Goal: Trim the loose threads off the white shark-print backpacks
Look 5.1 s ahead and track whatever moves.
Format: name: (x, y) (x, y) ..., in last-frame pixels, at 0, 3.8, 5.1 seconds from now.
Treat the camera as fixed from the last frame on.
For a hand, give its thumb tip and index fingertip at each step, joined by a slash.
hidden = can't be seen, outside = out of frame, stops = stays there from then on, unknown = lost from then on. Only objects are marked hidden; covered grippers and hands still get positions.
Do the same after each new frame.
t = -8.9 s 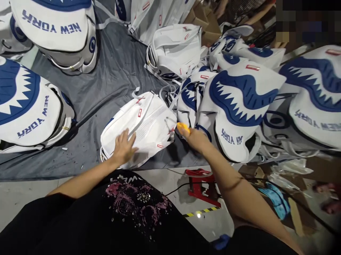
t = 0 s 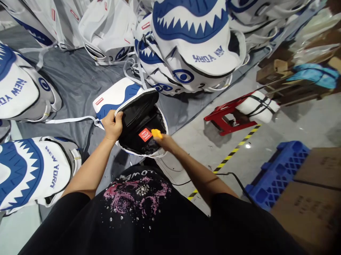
yellow air blow gun: (157, 134) (153, 130) (135, 94)
white shark-print backpack: (131, 117) (204, 20) (204, 20)
white shark-print backpack: (36, 172) outside (117, 139)
left hand: (120, 112)/(117, 120) (59, 140)/(64, 140) (106, 157)/(84, 166)
right hand: (153, 137)/(155, 138) (150, 129)/(152, 133) (132, 93)/(134, 97)

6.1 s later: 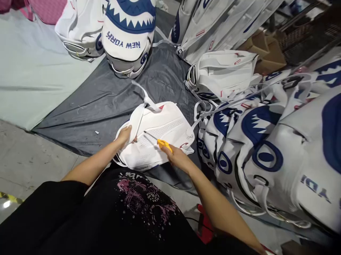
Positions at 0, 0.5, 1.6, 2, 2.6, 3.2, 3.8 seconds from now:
yellow air blow gun: (164, 145) (178, 136) (208, 144) (216, 150) (219, 160) (164, 189) (145, 186)
left hand: (129, 124)/(133, 127) (129, 126)/(133, 128) (154, 163)/(155, 148) (153, 157)/(153, 153) (159, 163)/(161, 152) (134, 134)/(135, 137) (135, 133)/(136, 138)
right hand: (166, 143)/(166, 145) (175, 136)/(177, 143) (200, 146)/(204, 156) (213, 150)/(215, 159) (214, 159)/(213, 165) (164, 191)/(163, 195) (145, 191)/(142, 192)

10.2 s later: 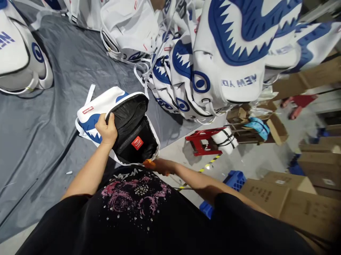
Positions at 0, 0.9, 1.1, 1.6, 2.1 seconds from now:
yellow air blow gun: (149, 164) (143, 136) (152, 135) (170, 141) (171, 144)
white shark-print backpack: (119, 126) (132, 124) (128, 125) (123, 128) (129, 129)
left hand: (112, 113)/(112, 120) (119, 120)/(114, 125) (124, 122)/(120, 126) (124, 124)/(122, 127) (126, 126)/(124, 129)
right hand: (151, 166)/(156, 168) (141, 137)/(143, 136) (150, 139)/(153, 140) (167, 142)/(168, 148) (169, 145)/(169, 150)

